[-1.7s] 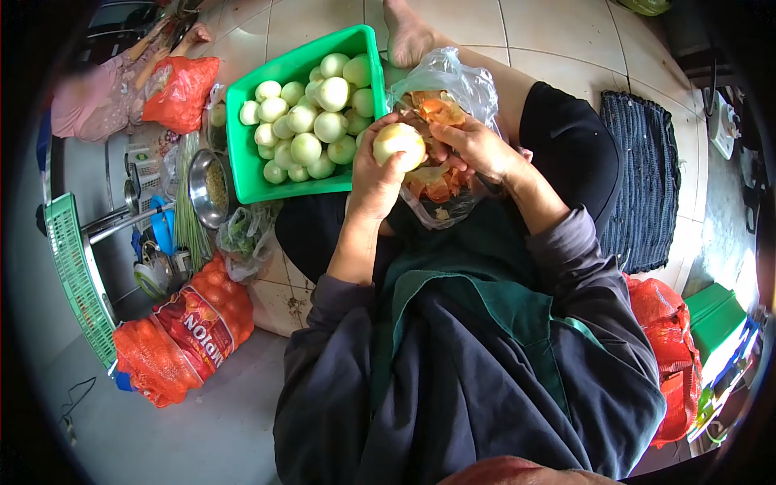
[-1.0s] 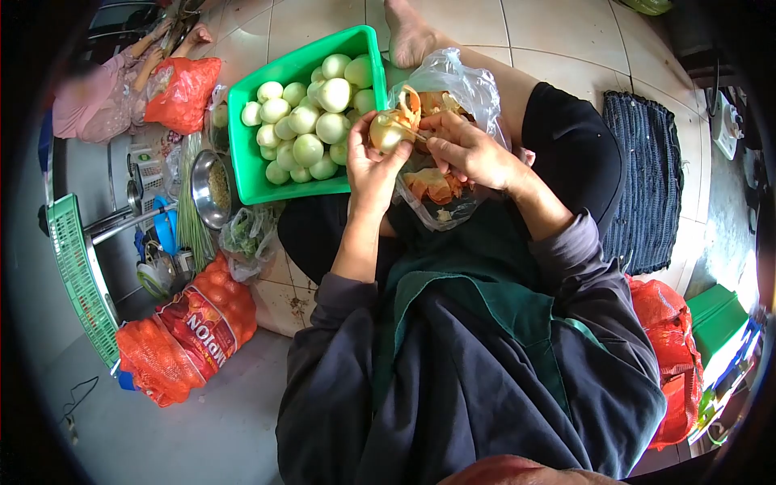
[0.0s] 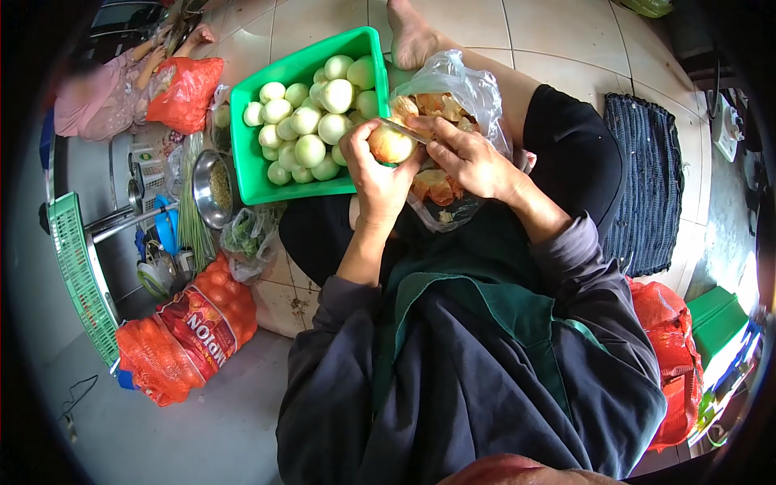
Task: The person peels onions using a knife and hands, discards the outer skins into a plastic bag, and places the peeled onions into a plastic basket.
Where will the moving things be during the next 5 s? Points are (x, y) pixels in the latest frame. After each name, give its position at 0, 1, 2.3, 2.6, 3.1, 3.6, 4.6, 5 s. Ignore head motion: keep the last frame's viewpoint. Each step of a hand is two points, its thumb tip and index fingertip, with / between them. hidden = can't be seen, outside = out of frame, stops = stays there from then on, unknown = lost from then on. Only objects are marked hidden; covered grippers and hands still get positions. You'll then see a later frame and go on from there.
small paring knife: (412, 133) (409, 136) hidden hidden (411, 135) (411, 132) (408, 137) (421, 120)
left hand: (421, 149)/(377, 122) (415, 146)/(377, 122) (367, 143)/(372, 115) (397, 145)/(368, 110) (415, 150)/(379, 115) (416, 150)/(380, 116) (415, 147)/(376, 119) (409, 146)/(378, 117)
right hand: (431, 146)/(415, 120) (433, 146)/(415, 125) (444, 119)/(433, 100) (443, 122)/(433, 103) (428, 148)/(411, 119) (429, 147)/(410, 120) (426, 149)/(406, 122) (434, 132)/(418, 115)

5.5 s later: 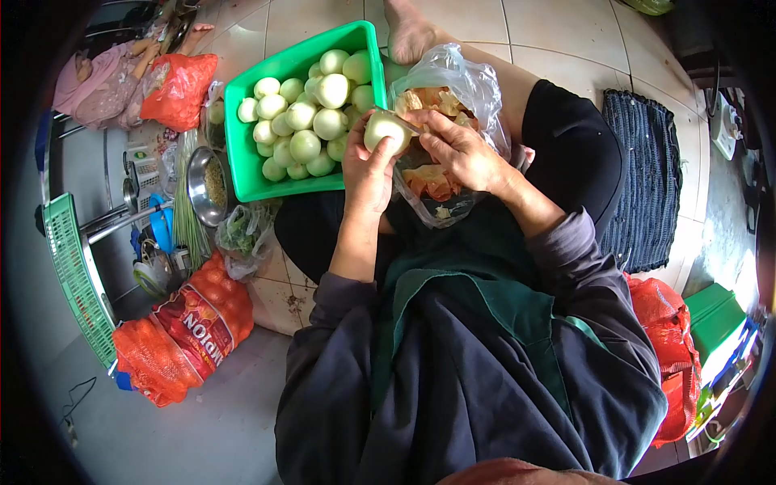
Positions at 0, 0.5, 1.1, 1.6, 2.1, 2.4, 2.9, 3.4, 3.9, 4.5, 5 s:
small paring knife: (411, 126) (417, 119) (404, 134) (409, 134) (414, 132) (407, 139) (414, 134) (404, 143) (415, 134) (403, 140) (437, 104)
left hand: (391, 138)/(373, 109) (361, 132)/(379, 115) (380, 132)/(383, 117) (380, 136)/(383, 119) (389, 141)/(389, 123) (393, 142)/(385, 119) (401, 147)/(388, 122) (399, 146)/(381, 117) (402, 148)/(386, 120) (394, 144)/(371, 114) (368, 127)/(364, 111)
right hand: (425, 138)/(410, 114) (434, 129)/(425, 115) (422, 149)/(404, 121) (427, 142)/(406, 114) (428, 138)/(406, 120) (422, 147)/(404, 118) (428, 143)/(406, 122) (426, 150)/(405, 121) (427, 143)/(407, 122) (425, 149)/(411, 122) (444, 113)/(431, 97)

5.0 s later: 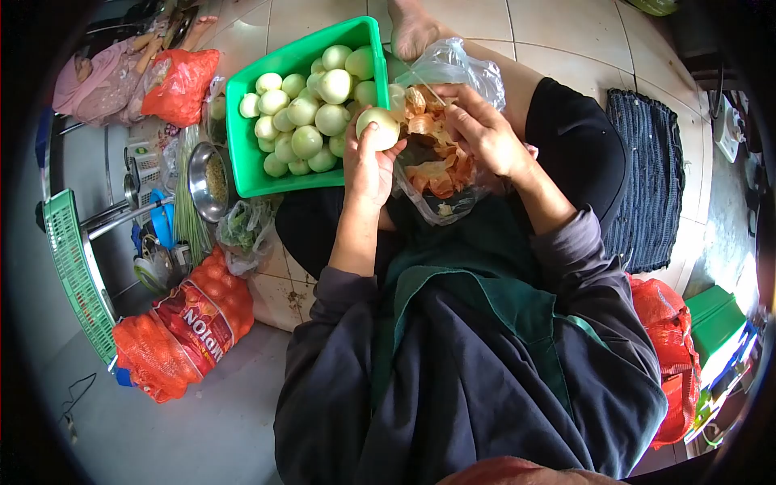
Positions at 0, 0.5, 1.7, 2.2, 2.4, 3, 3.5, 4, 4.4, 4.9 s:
pale yellow onion: (377, 129) (392, 130) (391, 128) (392, 128) (392, 128) (397, 128) (395, 129) (392, 132) stops
small paring knife: (440, 101) (409, 128) (414, 120) (407, 131) (407, 131) (412, 115) (412, 121) (408, 119) (420, 113) (431, 103)
left hand: (371, 123)/(367, 106) (386, 126)/(385, 109) (372, 122)/(391, 111) (374, 122)/(389, 108) (375, 122)/(389, 109) (387, 119)/(389, 106) (384, 125)/(384, 107) (392, 124)/(382, 108) (387, 129)/(383, 109) (377, 141)/(388, 111)
right hand: (448, 110)/(434, 93) (425, 140)/(411, 113) (431, 133)/(417, 111) (427, 146)/(408, 116) (427, 145)/(410, 118) (427, 130)/(422, 113) (431, 128)/(417, 109) (425, 130)/(416, 113) (431, 119)/(423, 102) (437, 111)/(432, 92)

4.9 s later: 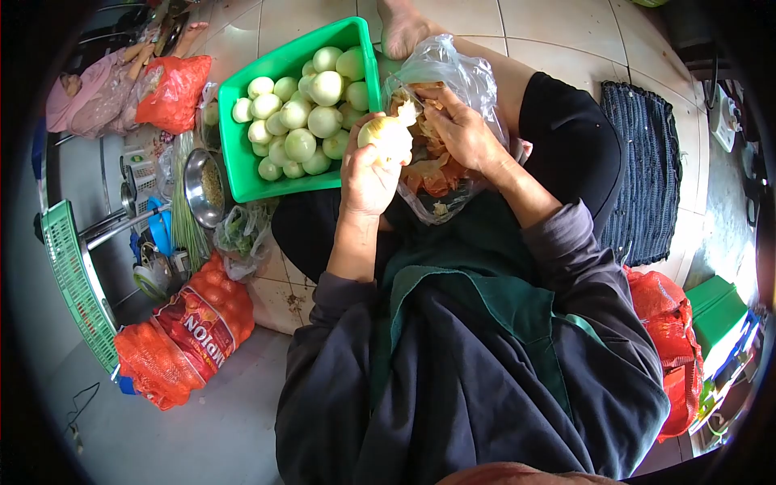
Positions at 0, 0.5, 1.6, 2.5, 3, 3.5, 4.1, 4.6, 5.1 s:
small paring knife: (422, 102) (419, 106) (412, 111) (402, 124) (413, 114) (404, 117) (397, 138) (395, 136) (400, 119)
left hand: (368, 142)/(379, 111) (385, 132)/(377, 111) (379, 136)/(355, 113) (372, 149)/(374, 95) (340, 136)/(372, 114) (331, 135)/(374, 122) (345, 139)/(378, 122) (352, 137)/(379, 115) (346, 134)/(379, 110)
right hand: (428, 110)/(423, 91) (431, 115)/(423, 104) (427, 120)/(419, 105) (421, 132)/(417, 94) (426, 120)/(416, 102) (424, 130)/(408, 115) (418, 148)/(396, 121) (415, 147)/(395, 114) (416, 137)/(398, 106)

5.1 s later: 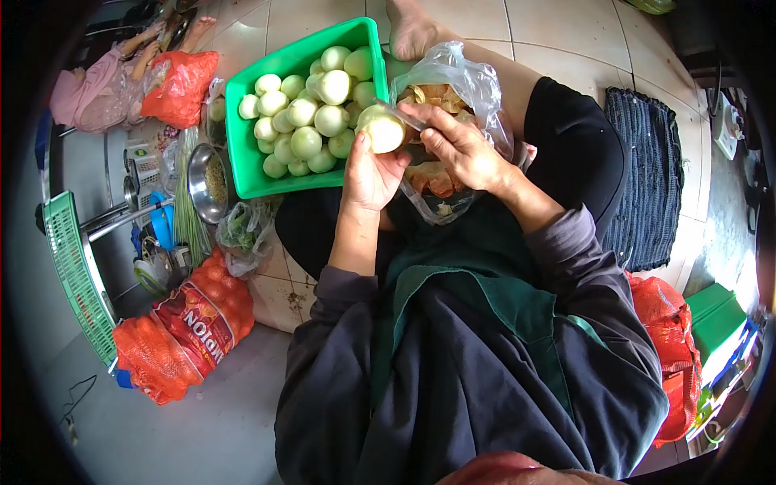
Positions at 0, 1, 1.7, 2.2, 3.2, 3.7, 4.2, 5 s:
pale yellow onion: (381, 129) (378, 130) (381, 127) (384, 129) (391, 141) (390, 141) (382, 135) (391, 137)
small paring knife: (409, 119) (406, 126) (401, 139) (401, 132) (408, 120) (409, 123) (396, 135) (405, 115)
left hand: (354, 132)/(387, 110) (355, 130)/(382, 113) (365, 129)/(378, 111) (377, 127)/(376, 112) (387, 141)/(386, 122) (399, 140)/(381, 116) (405, 145)/(375, 113) (413, 153)/(384, 114)
right hand: (424, 137)/(406, 107) (427, 136)/(417, 118) (423, 151)/(403, 117) (422, 147)/(406, 117) (428, 134)/(408, 108) (428, 134)/(405, 111) (425, 147)/(404, 115) (427, 132)/(410, 108)

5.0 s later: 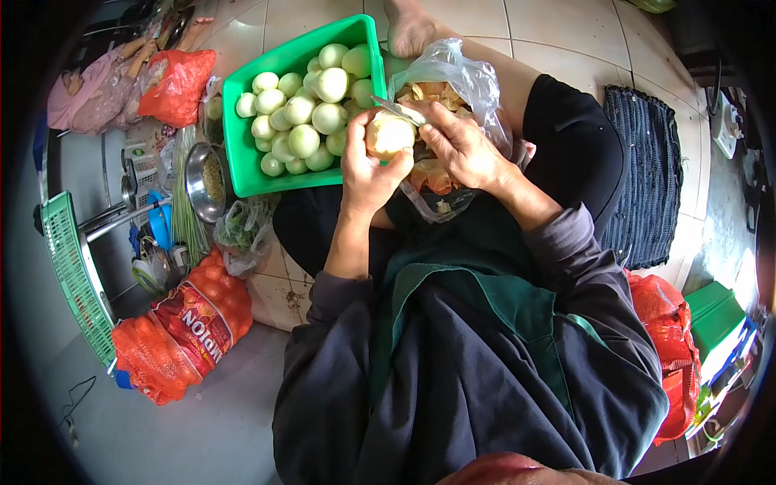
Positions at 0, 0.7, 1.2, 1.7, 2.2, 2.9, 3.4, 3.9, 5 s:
pale yellow onion: (389, 135) (364, 135) (362, 124) (383, 125) (383, 127) stops
small paring knife: (404, 113) (414, 110) (420, 108) (402, 129) (406, 117) (401, 125) (411, 123) (398, 128) (411, 127)
left hand: (411, 151)/(382, 111) (331, 146)/(365, 101) (333, 126)/(375, 108) (384, 127)/(372, 111) (400, 134)/(368, 111) (393, 128)/(365, 109) (395, 127)/(370, 103) (394, 132)/(368, 104) (399, 128)/(368, 108)
right hand: (425, 129)/(408, 105) (437, 112)/(431, 86) (432, 118)/(417, 100) (421, 140)/(407, 108) (423, 131)/(408, 101) (421, 136)/(403, 107) (424, 128)/(408, 106) (421, 139)/(405, 110) (422, 133)/(405, 103)

